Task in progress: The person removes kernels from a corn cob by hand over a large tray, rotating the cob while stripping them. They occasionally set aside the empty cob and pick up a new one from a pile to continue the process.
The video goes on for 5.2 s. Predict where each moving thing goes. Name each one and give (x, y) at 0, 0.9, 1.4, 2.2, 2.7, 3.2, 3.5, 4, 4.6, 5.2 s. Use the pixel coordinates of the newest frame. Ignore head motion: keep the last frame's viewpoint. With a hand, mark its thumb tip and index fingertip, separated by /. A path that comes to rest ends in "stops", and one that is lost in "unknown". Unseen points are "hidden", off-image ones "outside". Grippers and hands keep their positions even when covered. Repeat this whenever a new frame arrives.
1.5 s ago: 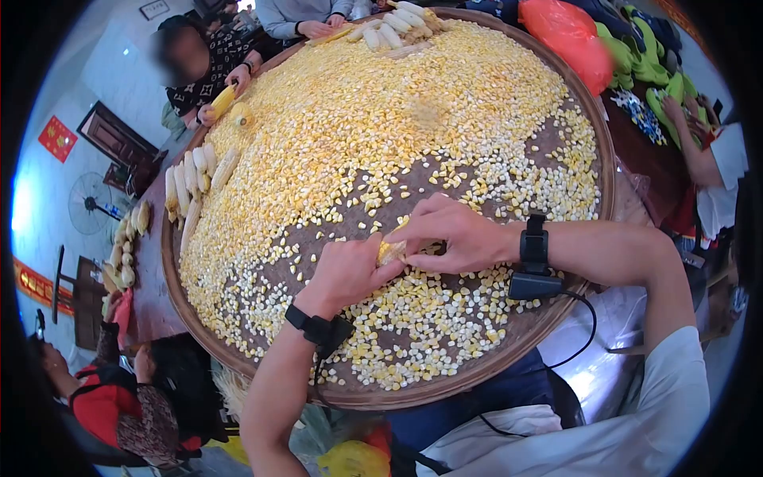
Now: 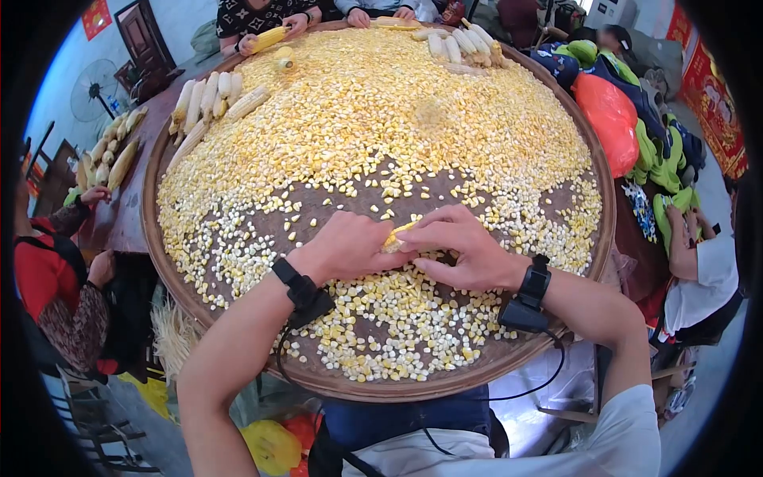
left hand: (413, 258)/(378, 246) (408, 260)/(378, 244) (413, 259)/(382, 242) (411, 259)/(398, 239) (412, 259)/(387, 236) (406, 260)/(388, 238) (406, 261)/(389, 241) (406, 259)/(386, 240) (411, 260)/(390, 243) (408, 260)/(381, 245)
right hand: (423, 265)/(400, 238) (420, 266)/(404, 243) (424, 264)/(408, 238) (421, 264)/(405, 238) (427, 246)/(410, 219) (426, 257)/(408, 235) (425, 262)/(400, 242) (429, 263)/(404, 248) (423, 268)/(394, 243) (424, 264)/(398, 244)

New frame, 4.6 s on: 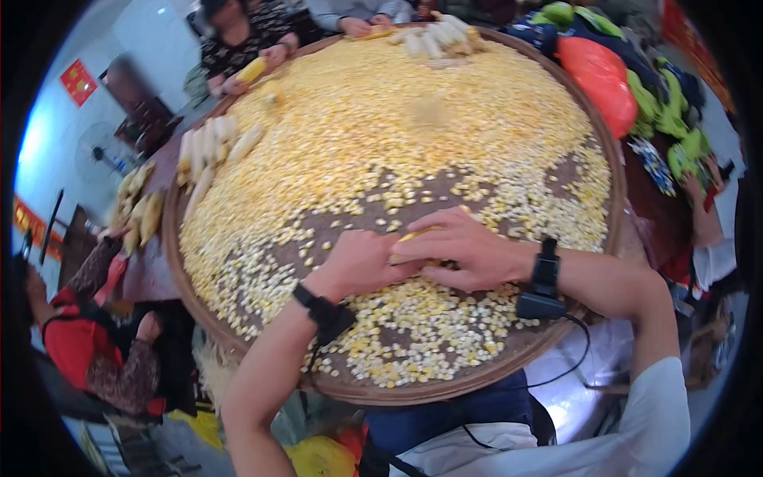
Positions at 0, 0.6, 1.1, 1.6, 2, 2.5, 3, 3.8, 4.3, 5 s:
left hand: (421, 266)/(401, 252) (419, 266)/(392, 256) (419, 265)/(391, 254) (416, 268)/(403, 247) (417, 266)/(391, 254) (417, 268)/(389, 255) (414, 264)/(381, 252) (411, 263)/(391, 235) stops
right hand: (432, 272)/(398, 254) (433, 268)/(402, 254) (435, 272)/(406, 254) (434, 278)/(401, 261) (433, 275)/(399, 261) (432, 269)/(399, 256) (437, 231)/(421, 190) (432, 257)/(411, 221) (431, 254)/(414, 219) (429, 254)/(412, 213)

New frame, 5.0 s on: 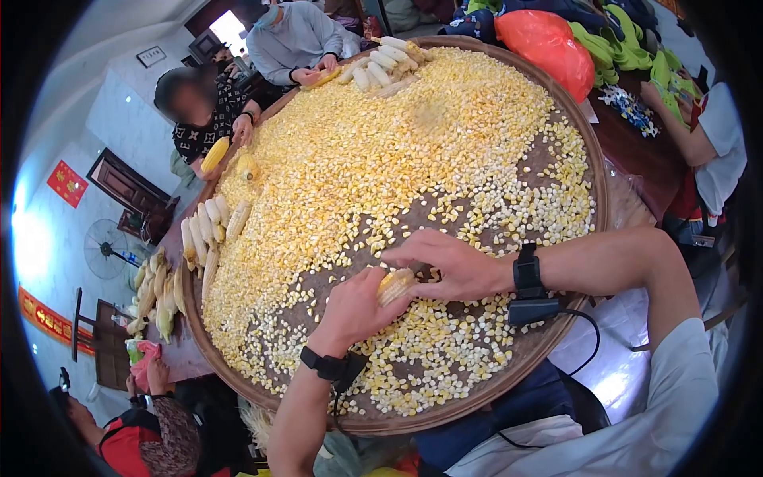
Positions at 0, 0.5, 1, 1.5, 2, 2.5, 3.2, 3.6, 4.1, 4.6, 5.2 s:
right hand: (414, 289)/(385, 257) (416, 295)/(382, 267) (415, 298)/(382, 265) (414, 296)/(382, 261) (415, 295)/(382, 265) (416, 301)/(378, 272) (416, 297)/(381, 265) (416, 298)/(383, 278) (413, 300)/(382, 269) (414, 286)/(383, 250) (416, 284)/(385, 253)

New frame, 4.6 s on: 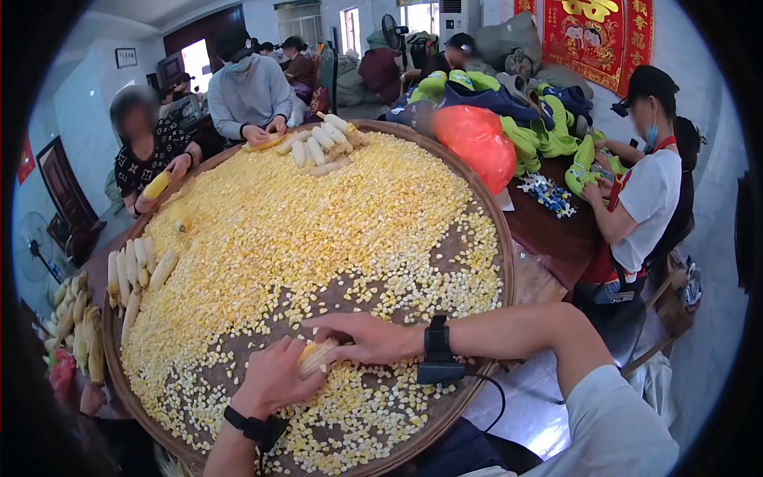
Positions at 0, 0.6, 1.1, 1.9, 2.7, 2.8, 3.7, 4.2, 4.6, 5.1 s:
right hand: (331, 357)/(303, 322) (333, 355)/(305, 326) (330, 357)/(299, 328) (333, 358)/(300, 331) (331, 364)/(299, 328) (332, 363)/(300, 328) (328, 368)/(303, 338) (333, 364)/(308, 333) (335, 355)/(308, 327) (331, 363)/(303, 342)

